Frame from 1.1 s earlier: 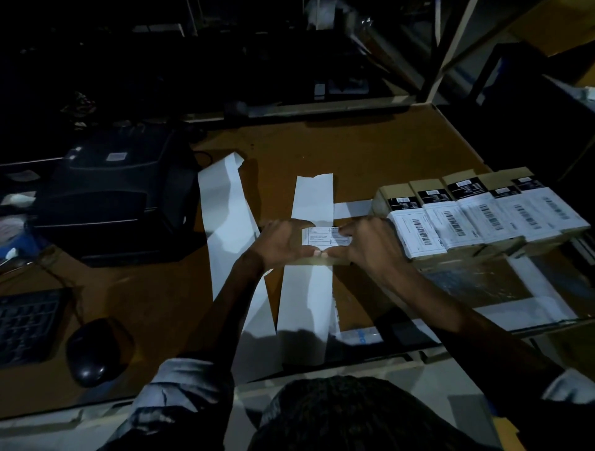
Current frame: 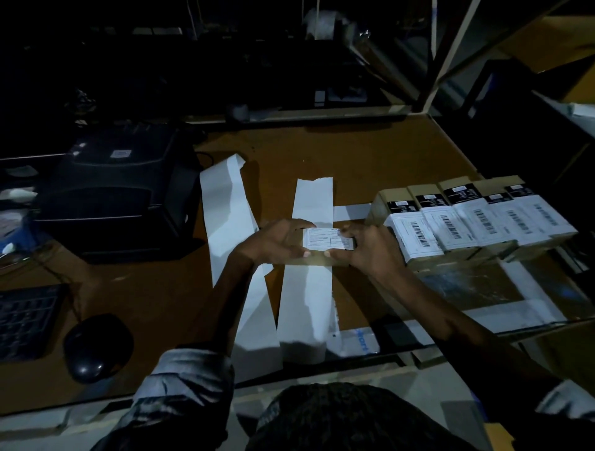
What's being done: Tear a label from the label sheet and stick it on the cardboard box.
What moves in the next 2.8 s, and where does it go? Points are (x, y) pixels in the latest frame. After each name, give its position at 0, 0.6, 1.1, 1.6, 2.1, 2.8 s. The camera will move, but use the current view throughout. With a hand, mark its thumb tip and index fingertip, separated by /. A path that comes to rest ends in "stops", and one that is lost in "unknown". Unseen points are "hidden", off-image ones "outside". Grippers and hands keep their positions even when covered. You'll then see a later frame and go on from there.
small cardboard box with white label: (322, 245) (322, 245) (321, 246) (323, 254) (337, 257) (362, 251)
left hand: (311, 254)/(314, 225) (316, 256)/(316, 229) (321, 254)/(316, 232) (311, 263)/(317, 241) (311, 264)/(332, 239) (343, 251)/(342, 231)
right hand: (328, 252)/(341, 230) (336, 253)/(340, 232) (335, 252)/(340, 232) (367, 266)/(350, 228) (347, 280)/(363, 251) (346, 281)/(376, 265)

